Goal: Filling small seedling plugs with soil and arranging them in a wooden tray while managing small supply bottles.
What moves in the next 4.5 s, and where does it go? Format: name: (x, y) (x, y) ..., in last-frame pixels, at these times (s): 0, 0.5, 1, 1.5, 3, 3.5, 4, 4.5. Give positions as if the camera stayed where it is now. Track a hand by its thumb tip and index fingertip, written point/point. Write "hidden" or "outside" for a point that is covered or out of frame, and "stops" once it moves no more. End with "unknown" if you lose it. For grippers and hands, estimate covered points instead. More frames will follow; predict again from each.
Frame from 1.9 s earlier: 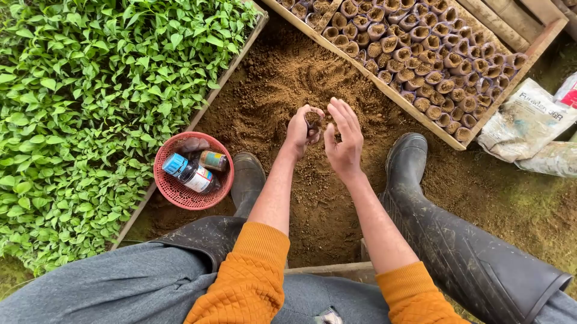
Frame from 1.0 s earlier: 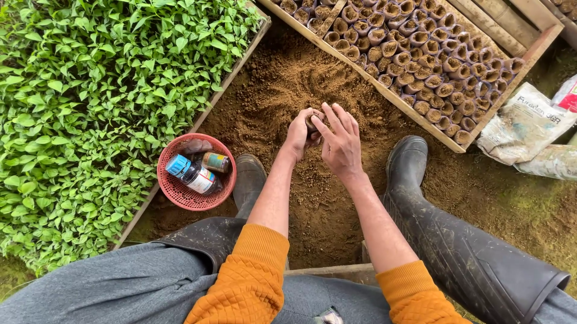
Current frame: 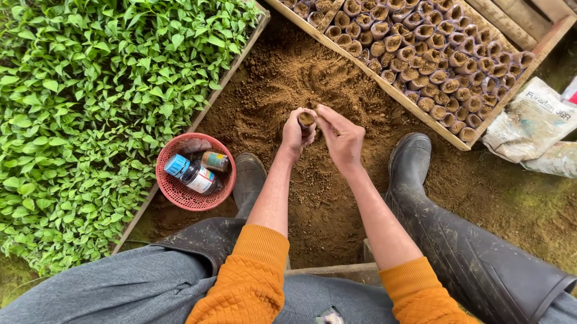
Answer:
purple plastic seedling plug: (307, 120) (312, 119) (313, 121) (288, 115) (313, 121) (312, 119) (301, 117) (305, 118)
left hand: (301, 108)/(316, 118) (310, 105)/(323, 115) (311, 105)/(324, 115) (283, 105)/(298, 111) (313, 106)/(320, 123) (310, 103)/(320, 119) (297, 106)/(313, 113) (300, 110)/(317, 115)
right hand: (317, 117)/(315, 108) (331, 131)/(312, 113) (329, 134)/(305, 118) (320, 140)/(317, 125) (330, 132)/(307, 119) (330, 131)/(308, 116) (317, 134)/(314, 117) (333, 114)/(332, 108)

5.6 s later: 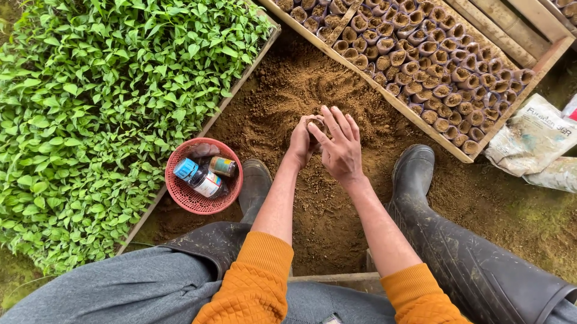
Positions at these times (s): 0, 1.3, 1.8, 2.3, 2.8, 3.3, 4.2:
purple plastic seedling plug: (316, 128) (322, 125) (327, 128) stops
left hand: (313, 113)/(323, 122) (327, 119)/(337, 123) (329, 118)/(341, 123) (324, 117)/(336, 122) (325, 114)/(333, 122) (324, 114)/(337, 123) (325, 115)/(341, 120)
right hand: (331, 137)/(307, 125) (330, 136)/(315, 119) (331, 137)/(319, 122) (342, 138)/(330, 120) (343, 138)/(332, 118) (342, 137)/(327, 130) (345, 134)/(330, 131)

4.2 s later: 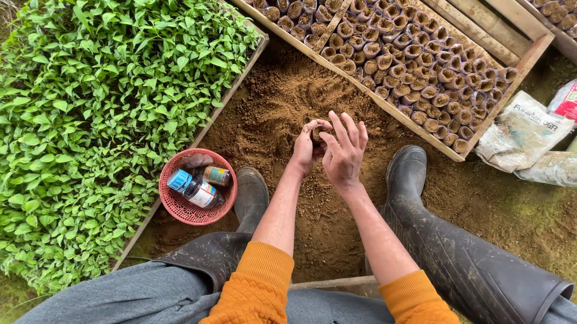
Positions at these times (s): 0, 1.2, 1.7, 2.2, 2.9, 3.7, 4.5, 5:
purple plastic seedling plug: (319, 135) (362, 106) (539, 29) (509, 59) (507, 61) hidden hidden hidden
left hand: (315, 120)/(331, 126) (331, 146)/(331, 136) (351, 177)/(335, 135) (350, 176)/(336, 132) (347, 177)/(331, 134) (303, 157)/(298, 143) (140, 161)/(149, 151) (171, 185)/(174, 177)
right hand: (336, 139)/(320, 137) (351, 118)/(349, 104) (525, 34)/(525, 31) (499, 62)/(500, 54) (513, 58)/(509, 46) (316, 148)/(309, 135) (202, 184)/(196, 174) (196, 203)/(188, 176)

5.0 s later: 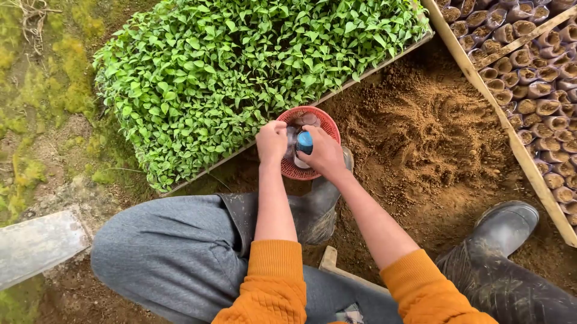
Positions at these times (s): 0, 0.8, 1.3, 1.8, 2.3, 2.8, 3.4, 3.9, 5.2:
purple plastic seedling plug: hidden hidden hidden (311, 127) (465, 120) (514, 139) (513, 130) (514, 133) (484, 132)
dark bottle with blue cap: (304, 147) (304, 146) (290, 139) (296, 148) (302, 143) stops
left hand: (282, 129)/(286, 124) (287, 135)/(287, 136) (282, 132)/(285, 130) (308, 115)/(309, 116) (465, 130)/(458, 122) (507, 140)/(506, 140) (519, 129)/(516, 112) (515, 138)/(543, 105) (487, 128)/(497, 100)
right hand: (299, 154)/(303, 128) (297, 153)/(300, 128) (285, 143)/(293, 114) (305, 142)/(310, 114) (463, 130)/(469, 122) (518, 136)/(529, 121) (509, 134)/(523, 124) (503, 137)/(517, 125) (487, 131)/(489, 132)

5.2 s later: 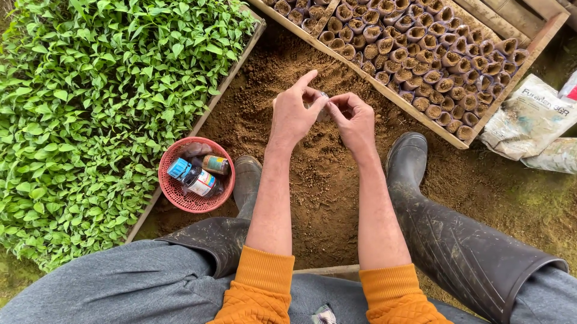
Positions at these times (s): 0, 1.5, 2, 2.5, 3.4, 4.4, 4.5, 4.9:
purple plastic seedling plug: (323, 105) (281, 101) (297, 129) (306, 129) (298, 130) (292, 130) (291, 128) (305, 124)
left hand: (324, 100)/(319, 72) (286, 97)/(268, 73) (305, 146)/(308, 147) (320, 148)/(314, 145) (309, 149)/(304, 143) (303, 146)/(302, 142) (303, 146)/(302, 141) (310, 143)/(313, 148)
right hand: (323, 104)/(325, 104) (299, 132)/(309, 107) (318, 122)/(317, 117) (323, 149)/(330, 125) (311, 148)/(304, 123) (307, 146)/(302, 124) (315, 140)/(306, 128) (323, 130)/(323, 104)

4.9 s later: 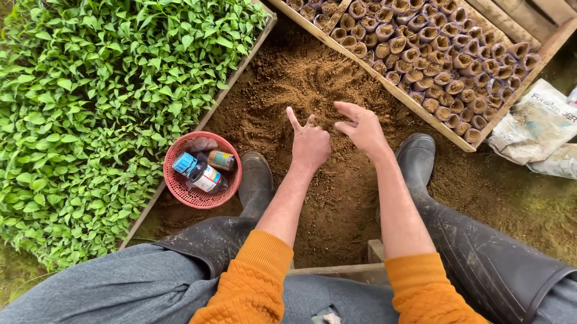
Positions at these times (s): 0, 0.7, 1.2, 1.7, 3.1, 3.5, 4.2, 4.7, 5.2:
purple plastic seedling plug: (316, 121) (306, 124) (319, 126) (321, 127) (328, 127) (326, 124) (320, 127) (312, 123) (326, 123)
left hand: (321, 141)/(323, 146) (316, 138)/(315, 132) (323, 143)/(324, 140) (324, 143)/(325, 144) (330, 144)/(331, 143) (308, 125)/(312, 119) (314, 112)/(330, 119) (306, 111)/(320, 118) (320, 108)/(334, 116)
right hand: (333, 128)/(335, 102) (321, 130)/(330, 121) (320, 124)/(321, 109) (344, 130)/(323, 115) (336, 136)/(328, 128) (328, 129)/(330, 127) (343, 121)/(347, 104) (335, 116)/(334, 109) (342, 123)/(330, 114)

